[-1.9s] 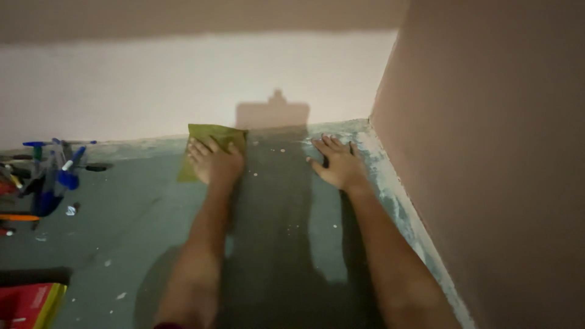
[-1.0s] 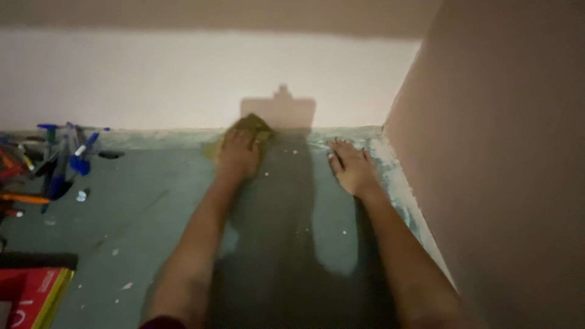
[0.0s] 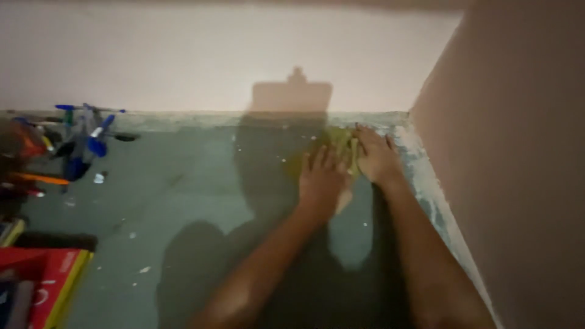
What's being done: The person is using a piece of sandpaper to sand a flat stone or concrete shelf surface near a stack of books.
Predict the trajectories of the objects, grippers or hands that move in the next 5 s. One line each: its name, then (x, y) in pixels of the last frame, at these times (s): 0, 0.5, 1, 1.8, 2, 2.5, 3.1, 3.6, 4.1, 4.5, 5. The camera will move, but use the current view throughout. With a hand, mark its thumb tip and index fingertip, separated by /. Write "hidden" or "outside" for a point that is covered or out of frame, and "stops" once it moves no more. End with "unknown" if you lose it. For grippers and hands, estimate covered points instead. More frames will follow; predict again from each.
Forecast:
olive-green sandpaper sheet: (327, 155) (234, 177) (272, 162) (216, 196) (211, 153) (214, 139) (197, 179) (193, 231) outside outside outside
left hand: (341, 174)/(335, 152) (260, 193)/(254, 166) (293, 186)/(291, 153) (243, 234)/(241, 189) (237, 185)/(229, 143) (232, 158)/(228, 132) (215, 197)/(214, 162) (214, 249)/(210, 215) outside outside outside
right hand: (356, 143)/(351, 130) (337, 159)/(337, 145) (264, 180)/(272, 155) (195, 216)/(204, 180) (207, 161)/(225, 139) (209, 146)/(225, 129) (199, 194)/(215, 166) (195, 262)/(210, 224) outside outside outside

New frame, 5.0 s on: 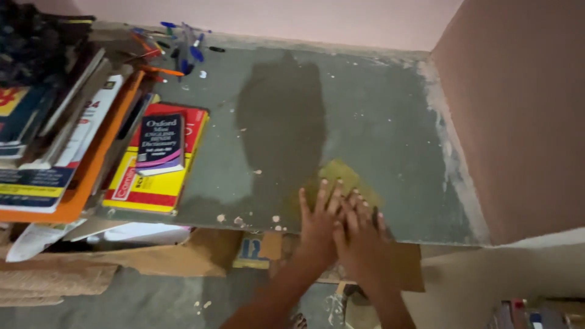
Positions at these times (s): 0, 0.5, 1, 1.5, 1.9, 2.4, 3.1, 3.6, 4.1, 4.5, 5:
olive-green sandpaper sheet: (335, 194) (414, 194) (434, 167) (417, 111) (416, 94) (417, 75) (420, 61) (410, 61) (372, 59) (360, 62) (344, 59)
left hand: (341, 246)/(350, 199) (423, 251)/(433, 197) (454, 192)/(462, 169) (436, 124)/(438, 111) (432, 105)/(434, 92) (430, 96)/(433, 77) (435, 80)/(432, 63) (423, 70)/(418, 56) (382, 66)/(376, 51) (372, 67)/(366, 52) (354, 66)/(347, 52)
right hand: (336, 224)/(347, 198) (414, 227)/(428, 202) (436, 185)/(450, 172) (423, 140)/(438, 125) (419, 150)/(438, 137) (431, 89)/(437, 73) (432, 79)/(438, 64) (434, 94)/(442, 71) (435, 93)/(440, 75) (431, 97)/(439, 81) (428, 101)/(437, 85)

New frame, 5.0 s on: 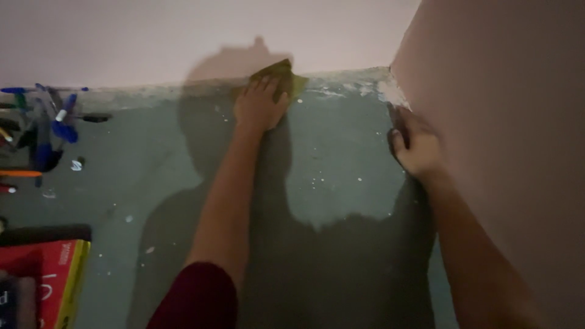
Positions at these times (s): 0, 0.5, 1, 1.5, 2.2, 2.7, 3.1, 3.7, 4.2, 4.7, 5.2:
olive-green sandpaper sheet: (271, 86) (237, 94) (210, 98) (177, 106) (170, 117) (169, 137) (159, 192) (137, 289) outside outside outside
left hand: (286, 94)/(274, 74) (254, 102)/(242, 82) (228, 109)/(216, 88) (199, 115)/(182, 94) (202, 138)/(183, 107) (203, 167)/(176, 133) (196, 217)/(168, 185) (173, 312)/(144, 275) outside outside outside
right hand: (396, 133)/(403, 107) (392, 137)/(398, 112) (391, 140)/(399, 114) (386, 139)/(393, 117) (164, 134)/(170, 110) (163, 164)/(168, 139) (156, 236)/(155, 201) outside/(128, 302) outside outside outside

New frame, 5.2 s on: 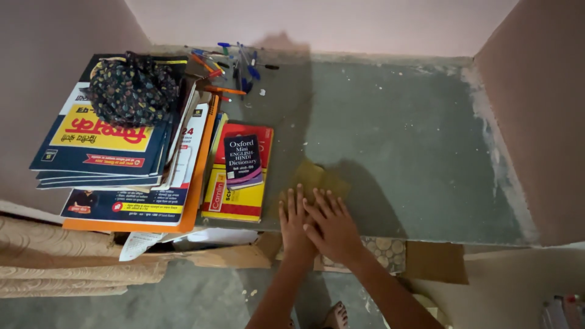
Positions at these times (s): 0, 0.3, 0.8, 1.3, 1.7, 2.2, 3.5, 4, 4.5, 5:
olive-green sandpaper sheet: (313, 190) (310, 196) (311, 211) (348, 198) (362, 165) (369, 137) (414, 144) (454, 173) (369, 157) (383, 166)
left hand: (324, 222)/(313, 190) (323, 225)/(313, 195) (323, 235)/(316, 207) (341, 199)/(338, 204) (342, 147)/(364, 153) (345, 132)/(344, 124) (305, 171)/(296, 140) (305, 177)/(296, 144) (305, 174)/(295, 139) (302, 175)/(292, 155)
right hand: (307, 225)/(307, 201) (304, 235)/(306, 207) (306, 243)/(310, 215) (386, 187)/(383, 174) (384, 152)/(368, 159) (385, 126)/(393, 117) (391, 148)/(403, 130) (428, 162)/(446, 150) (343, 158)/(358, 140) (357, 181)/(366, 156)

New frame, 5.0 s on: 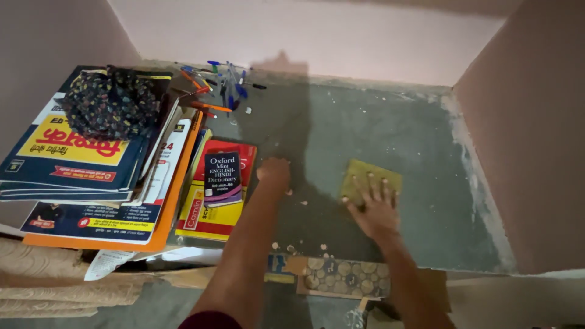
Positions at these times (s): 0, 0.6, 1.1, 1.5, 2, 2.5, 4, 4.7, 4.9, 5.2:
olive-green sandpaper sheet: (371, 187) (467, 218) (433, 217) (379, 203) (363, 220) (470, 239) (335, 200) (379, 169) (381, 166) (382, 165)
left hand: (289, 193)/(281, 172) (286, 194)/(277, 172) (291, 199)/(281, 168) (289, 197)/(282, 166) (288, 194)/(281, 169) (286, 193)/(278, 174) (286, 187)/(282, 172) (349, 188)/(353, 169) (352, 184)/(356, 167) (369, 186)/(364, 167)
right hand: (344, 202)/(355, 177) (439, 223)/(462, 202) (401, 209)/(427, 198) (346, 202)/(371, 186) (343, 238)/(345, 212) (445, 253)/(458, 227) (301, 211)/(316, 189) (355, 178)/(365, 157) (357, 178)/(367, 156) (366, 180)/(370, 155)

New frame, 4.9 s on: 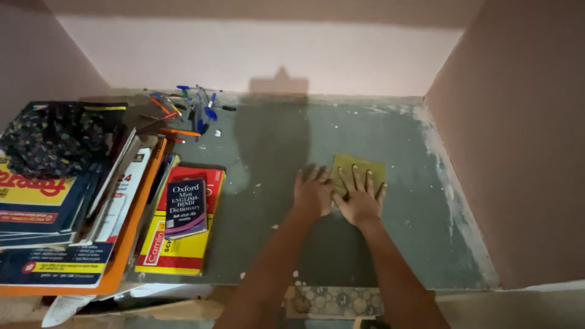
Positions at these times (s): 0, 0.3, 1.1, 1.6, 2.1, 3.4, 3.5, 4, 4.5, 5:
olive-green sandpaper sheet: (357, 180) (359, 178) (369, 201) (373, 169) (338, 169) (351, 129) (352, 127) (352, 121) (385, 109) (393, 109)
left hand: (329, 202)/(332, 183) (347, 202)/(341, 182) (350, 204)/(341, 194) (352, 164)/(351, 157) (349, 178)/(350, 161) (364, 134)/(359, 121) (365, 133)/(360, 120) (350, 135)/(349, 122) (361, 132)/(347, 115) (361, 134)/(346, 117)
right hand: (333, 195)/(343, 170) (344, 195)/(346, 169) (375, 205)/(394, 190) (391, 166)/(391, 166) (387, 188)/(404, 161) (376, 144)/(379, 131) (365, 141)/(369, 117) (361, 141)/(364, 118) (380, 118)/(400, 106) (387, 117)/(404, 121)

